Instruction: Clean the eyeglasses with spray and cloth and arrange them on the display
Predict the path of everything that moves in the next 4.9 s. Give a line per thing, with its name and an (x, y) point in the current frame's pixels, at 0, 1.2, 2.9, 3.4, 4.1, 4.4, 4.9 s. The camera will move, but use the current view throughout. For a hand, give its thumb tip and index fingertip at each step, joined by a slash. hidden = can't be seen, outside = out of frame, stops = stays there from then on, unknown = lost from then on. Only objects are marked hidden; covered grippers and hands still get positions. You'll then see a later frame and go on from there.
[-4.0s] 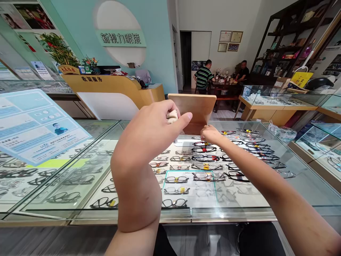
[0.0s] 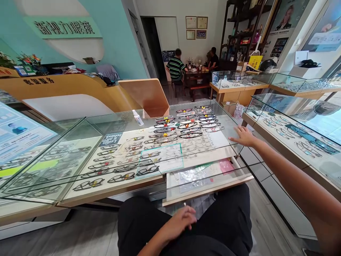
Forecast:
thin pale-framed eyeglasses bunch: (213, 128) (213, 128) (246, 174) (223, 144) (220, 137) stops
left hand: (195, 215)/(194, 213) (206, 152)/(205, 153) (242, 173)/(238, 175) (222, 147)/(220, 148) (220, 138)/(219, 140) (219, 137)/(217, 139) (216, 135)/(217, 136)
right hand: (229, 137)/(233, 127) (233, 146)/(233, 129) unknown

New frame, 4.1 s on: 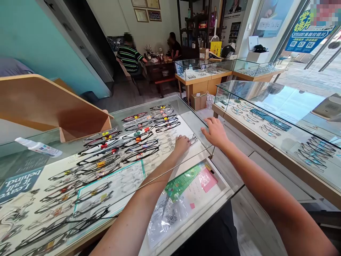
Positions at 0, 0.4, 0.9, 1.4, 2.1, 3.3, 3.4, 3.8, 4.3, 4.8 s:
dark-framed eyeglasses bunch: (167, 125) (167, 125) (167, 125) (167, 125) (171, 124) (195, 182) (189, 168) (178, 135) (185, 131) (185, 131)
left hand: (190, 142)/(190, 143) (190, 141)/(189, 143) (186, 138)/(188, 140) (196, 176)/(196, 176) (168, 127)/(168, 128) (190, 185)/(196, 185) (184, 171)/(188, 172) (176, 139)/(178, 139) (183, 133)/(183, 134) (183, 134)/(183, 134)
right hand: (202, 127)/(203, 120) (201, 129)/(204, 123) (201, 129)/(204, 123) (204, 129)/(204, 125) (208, 128)/(206, 129) stops

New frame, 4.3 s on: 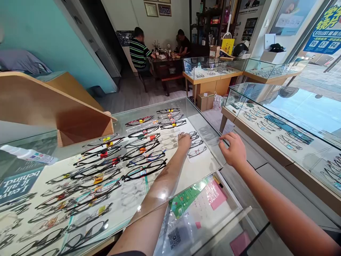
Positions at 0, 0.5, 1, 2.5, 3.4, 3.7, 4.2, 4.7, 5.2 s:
left hand: (191, 139)/(191, 140) (191, 140)/(191, 141) (194, 145)/(193, 145) (199, 151)/(198, 152) (199, 152)/(200, 155) (200, 153)/(200, 155) (195, 145)/(196, 146) (197, 147)/(197, 149) (192, 140)/(193, 139)

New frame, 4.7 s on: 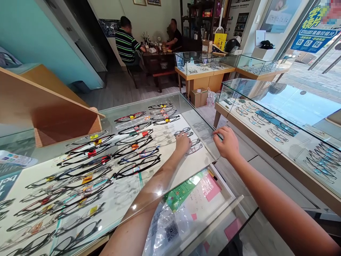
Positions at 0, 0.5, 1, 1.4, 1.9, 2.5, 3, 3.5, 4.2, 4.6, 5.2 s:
black eyeglasses bunch with yellow tag: (166, 119) (166, 119) (166, 119) (166, 119) (166, 119) (166, 119) (166, 119) (166, 119) (170, 117) (170, 115) (234, 236)
left hand: (191, 143)/(191, 144) (186, 136)/(187, 135) (186, 137)/(187, 138) (187, 137)/(189, 139) (183, 132)/(184, 131) (185, 132)/(186, 131) (195, 172)/(194, 175) (186, 224)/(169, 241) (166, 119)/(165, 121) (164, 116)/(165, 119) (226, 246)/(241, 251)

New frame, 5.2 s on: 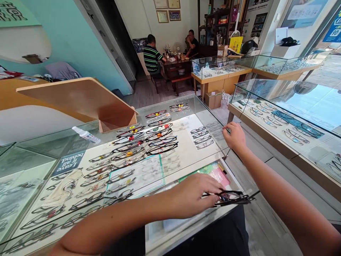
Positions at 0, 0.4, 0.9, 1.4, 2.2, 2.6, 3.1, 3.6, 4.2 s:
black eyeglasses bunch with yellow tag: (230, 198) (200, 151) (193, 125) stops
left hand: (222, 199)/(234, 206) (196, 154)/(200, 154) (195, 126)/(194, 126) (199, 126)/(197, 124) (196, 137)/(188, 134) (197, 136)/(190, 134) (197, 136)/(190, 133) (190, 129)/(188, 126) (186, 127)/(188, 128)

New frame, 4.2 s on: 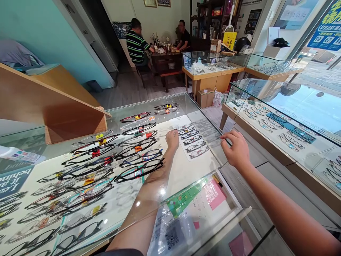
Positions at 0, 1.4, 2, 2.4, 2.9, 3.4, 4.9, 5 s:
thin eyeglasses bunch with yellow tag: (166, 108) (166, 108) (166, 108) (166, 108) (170, 106) (183, 102) (175, 120) (177, 123)
left hand: (176, 132)/(179, 132) (189, 167)/(188, 169) outside (159, 109)/(166, 109) (168, 110)/(167, 113) (173, 109)/(180, 106) (177, 125)/(177, 122) (177, 125)/(177, 124)
right hand: (223, 140)/(220, 141) (224, 140)/(221, 141) (224, 141)/(222, 142) (224, 140)/(221, 142) (223, 139)/(220, 142) (224, 140)/(220, 142) (202, 149)/(206, 148) (202, 149)/(205, 148)

